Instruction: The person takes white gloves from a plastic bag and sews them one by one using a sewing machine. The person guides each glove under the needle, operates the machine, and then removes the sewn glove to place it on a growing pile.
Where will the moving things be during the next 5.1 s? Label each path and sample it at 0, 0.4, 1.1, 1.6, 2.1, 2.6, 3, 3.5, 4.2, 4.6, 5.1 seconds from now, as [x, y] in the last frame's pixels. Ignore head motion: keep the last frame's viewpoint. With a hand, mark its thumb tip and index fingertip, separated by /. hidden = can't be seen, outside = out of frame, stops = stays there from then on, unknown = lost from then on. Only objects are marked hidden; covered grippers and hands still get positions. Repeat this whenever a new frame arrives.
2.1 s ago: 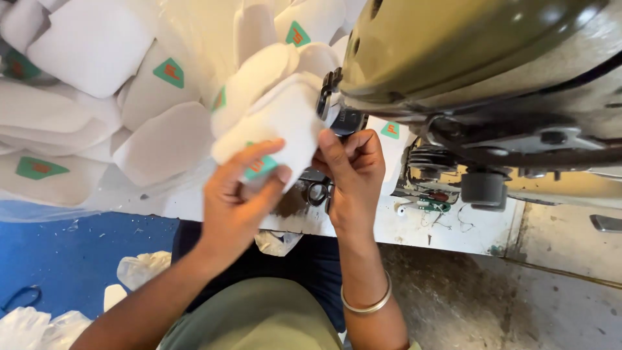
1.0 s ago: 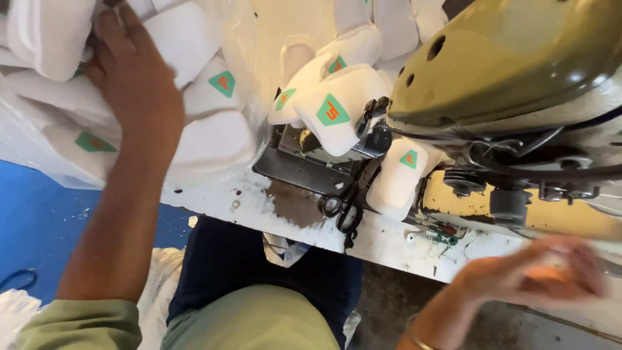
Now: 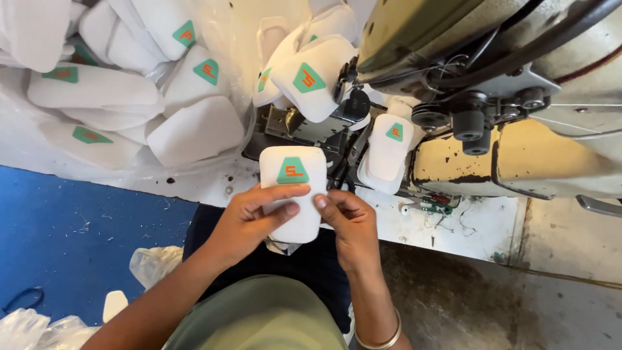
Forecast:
white fabric piece with green logo: [293, 192] [318, 133] [326, 90] [330, 76] [306, 57] [291, 97] [308, 93] [321, 83] [319, 73] stops
white fabric piece with green logo: [196, 132] [196, 132] [196, 132] [196, 132] [196, 132] [196, 132] [196, 132] [196, 132] [294, 178] [285, 192] [315, 134]
metal sewing machine lever: [599, 205] [599, 205] [563, 190] [556, 142] [556, 142] [556, 142] [556, 142] [554, 203] [588, 204] stops
left hand: [293, 211]/[305, 192] [339, 182]/[340, 130] [327, 138]/[340, 83] [329, 103]/[354, 60] [325, 98]/[333, 52] [300, 122]/[292, 92] [330, 127]/[325, 90] [300, 114]/[301, 79] [278, 203]/[264, 163] [286, 217]/[301, 187] [356, 172]/[344, 115]
right hand: [321, 200]/[316, 199] [342, 137]/[348, 133] [523, 178]/[539, 191] [359, 104]/[361, 108] [349, 99]/[357, 116] [345, 96]/[359, 115] [364, 118]/[380, 118] [504, 180]/[527, 193] [315, 188]/[302, 172] [312, 205]/[306, 192] [360, 129]/[370, 124]

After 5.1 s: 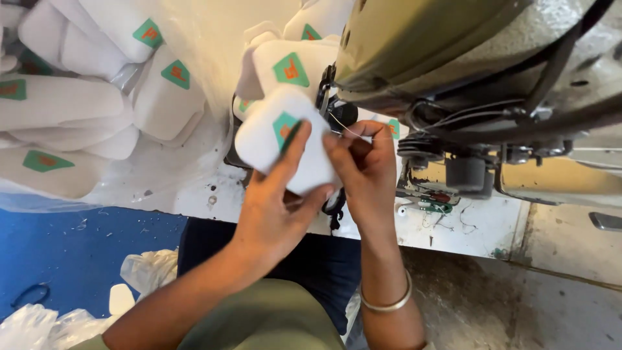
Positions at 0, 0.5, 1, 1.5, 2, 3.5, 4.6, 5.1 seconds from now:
white fabric piece with green logo: [288, 141] [278, 104] [291, 86] [276, 57] [258, 110] [247, 39] stops
white fabric piece with green logo: [167, 91] [167, 91] [167, 91] [167, 91] [167, 91] [169, 88] [282, 166] [279, 113]
metal sewing machine lever: [606, 221] [589, 208] [582, 209] stops
left hand: [328, 195]/[308, 130] [293, 164]/[300, 87] [287, 139]/[317, 66] [290, 112]/[302, 50] [265, 143]/[254, 111] [170, 115]/[112, 67] [311, 226]/[314, 176] [305, 164]/[301, 86]
right hand: [332, 141]/[346, 133] [529, 185]/[549, 195] [338, 136]/[340, 144] [321, 113]/[338, 135] [320, 113]/[337, 135] [259, 200]/[272, 188] [322, 173]/[314, 159] [522, 177]/[555, 193]

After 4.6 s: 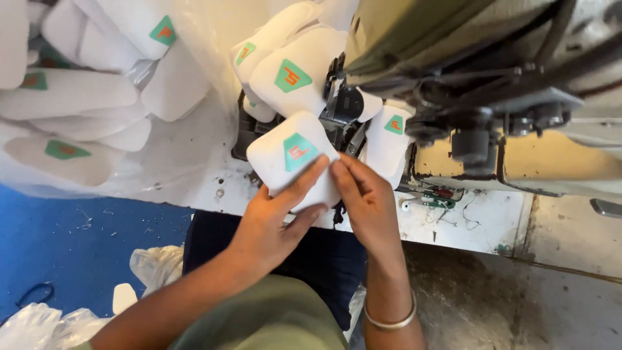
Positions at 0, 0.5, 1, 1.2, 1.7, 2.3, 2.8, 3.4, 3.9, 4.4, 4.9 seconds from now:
white fabric piece with green logo: [295, 163] [299, 107] [305, 101] [312, 81] [279, 86] [299, 106] [308, 83] [312, 74] stops
white fabric piece with green logo: [178, 83] [178, 83] [178, 83] [178, 83] [178, 83] [178, 83] [178, 83] [181, 104] [293, 222] [294, 213] [302, 119]
metal sewing machine lever: [606, 207] [606, 207] [606, 207] [606, 207] [606, 207] [606, 207] [568, 218] [607, 223] stops
left hand: [325, 220]/[330, 170] [321, 158]/[321, 82] [315, 146]/[328, 74] [313, 123]/[337, 57] [308, 114]/[299, 74] [320, 146]/[315, 109] [301, 105]/[307, 73] [189, 133]/[171, 111] [265, 251]/[273, 231] [296, 247]/[313, 216] [336, 162]/[327, 97]
right hand: [337, 168]/[329, 155] [536, 177]/[569, 193] [397, 165]/[405, 160] [335, 125]/[352, 141] [336, 113]/[357, 131] [344, 124]/[364, 132] [515, 193]/[542, 206] [285, 193]/[289, 177] [321, 224]/[308, 206] [324, 222]/[317, 211] [350, 119]/[367, 127]

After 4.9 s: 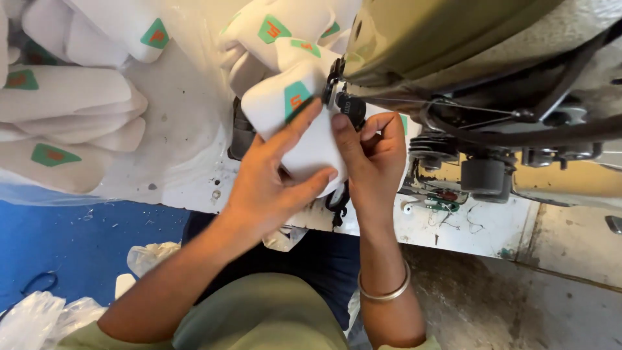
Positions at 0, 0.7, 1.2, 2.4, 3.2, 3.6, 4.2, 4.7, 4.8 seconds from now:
white fabric piece with green logo: [294, 126] [276, 113] [301, 63] [281, 79] [276, 99] stops
white fabric piece with green logo: [134, 25] [134, 25] [134, 25] [134, 25] [120, 46] [271, 198] [288, 195] [291, 127] [289, 124]
left hand: [329, 178]/[316, 107] [283, 170]/[299, 93] [299, 109]/[335, 36] [293, 133]/[300, 94] [94, 83]/[30, 54] [233, 278]/[216, 236] [303, 269]/[306, 217] [315, 187]/[314, 114] [311, 186]/[315, 113]
right hand: [344, 128]/[365, 134] [506, 192]/[491, 201] [330, 119]/[352, 145] [482, 172]/[531, 192] [289, 220]/[299, 198] [272, 241]/[262, 220] [317, 224]/[317, 205] [539, 207]/[586, 225] [571, 226]/outside

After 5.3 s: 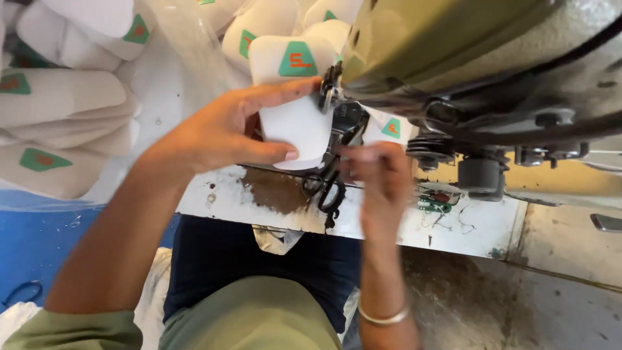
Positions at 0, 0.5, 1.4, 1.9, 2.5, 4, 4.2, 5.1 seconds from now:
white fabric piece with green logo: [294, 102] [272, 67] [272, 109] [278, 78] [289, 61] [289, 61] [289, 61] hidden
white fabric piece with green logo: [121, 34] [121, 34] [121, 34] [121, 34] [156, 84] [278, 116] [283, 116] [276, 68]
metal sewing machine lever: [606, 223] [606, 223] [606, 223] [581, 223] [598, 222] [598, 222] [578, 220] [580, 213]
left hand: [292, 159]/[317, 84] [285, 114]/[299, 44] [295, 162]/[287, 124] [286, 114]/[293, 80] [108, 140]/[86, 104] [304, 173]/[302, 104] [306, 174]/[310, 105] [297, 127]/[300, 57]
right hand: [382, 155]/[374, 159] [317, 119]/[335, 138] [322, 123]/[344, 134] [524, 188]/[561, 208] [279, 212]/[304, 185] [537, 193]/[590, 210] [530, 201]/[550, 217] [324, 122]/[342, 144]

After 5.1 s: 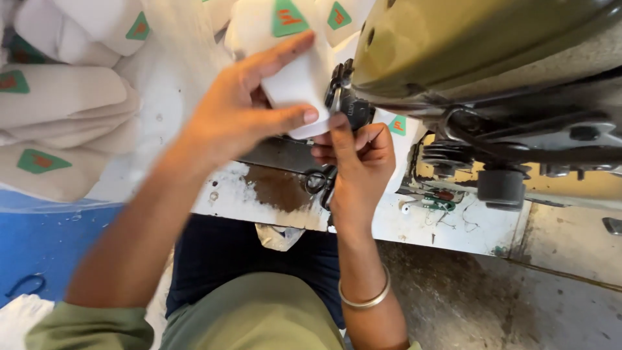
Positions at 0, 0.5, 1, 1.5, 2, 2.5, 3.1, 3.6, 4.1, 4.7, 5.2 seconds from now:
white fabric piece with green logo: [287, 66] [269, 98] [284, 111] [304, 84] [304, 89] [304, 89] [304, 89] [304, 89] [304, 89] [304, 89] hidden
white fabric piece with green logo: hidden hidden hidden [67, 43] [83, 55] [252, 219] [392, 172] [396, 153] stops
white fabric piece with green logo: hidden hidden hidden hidden hidden hidden outside [120, 276] [195, 283] [301, 226] [305, 122]
metal sewing machine lever: [612, 227] [612, 227] [612, 227] [584, 234] outside outside outside outside outside outside hidden
left hand: [313, 130]/[317, 58] [267, 119]/[246, 80] [306, 163]/[300, 128] [272, 127]/[282, 88] [88, 93]/outside [222, 299]/[209, 256] [206, 253]/[186, 227] [137, 257]/[54, 215] [175, 256]/[139, 207] [326, 272]/[332, 227] [318, 171]/[322, 100]
right hand: [340, 125]/[357, 147] [337, 123]/[357, 146] [335, 137]/[356, 151] [528, 209]/[559, 227] [302, 219]/[319, 205] [259, 251]/[247, 228] [394, 230]/[402, 215] [294, 278]/[303, 246] [271, 283]/[271, 251] [342, 221]/[337, 198] [524, 178]/[574, 197]

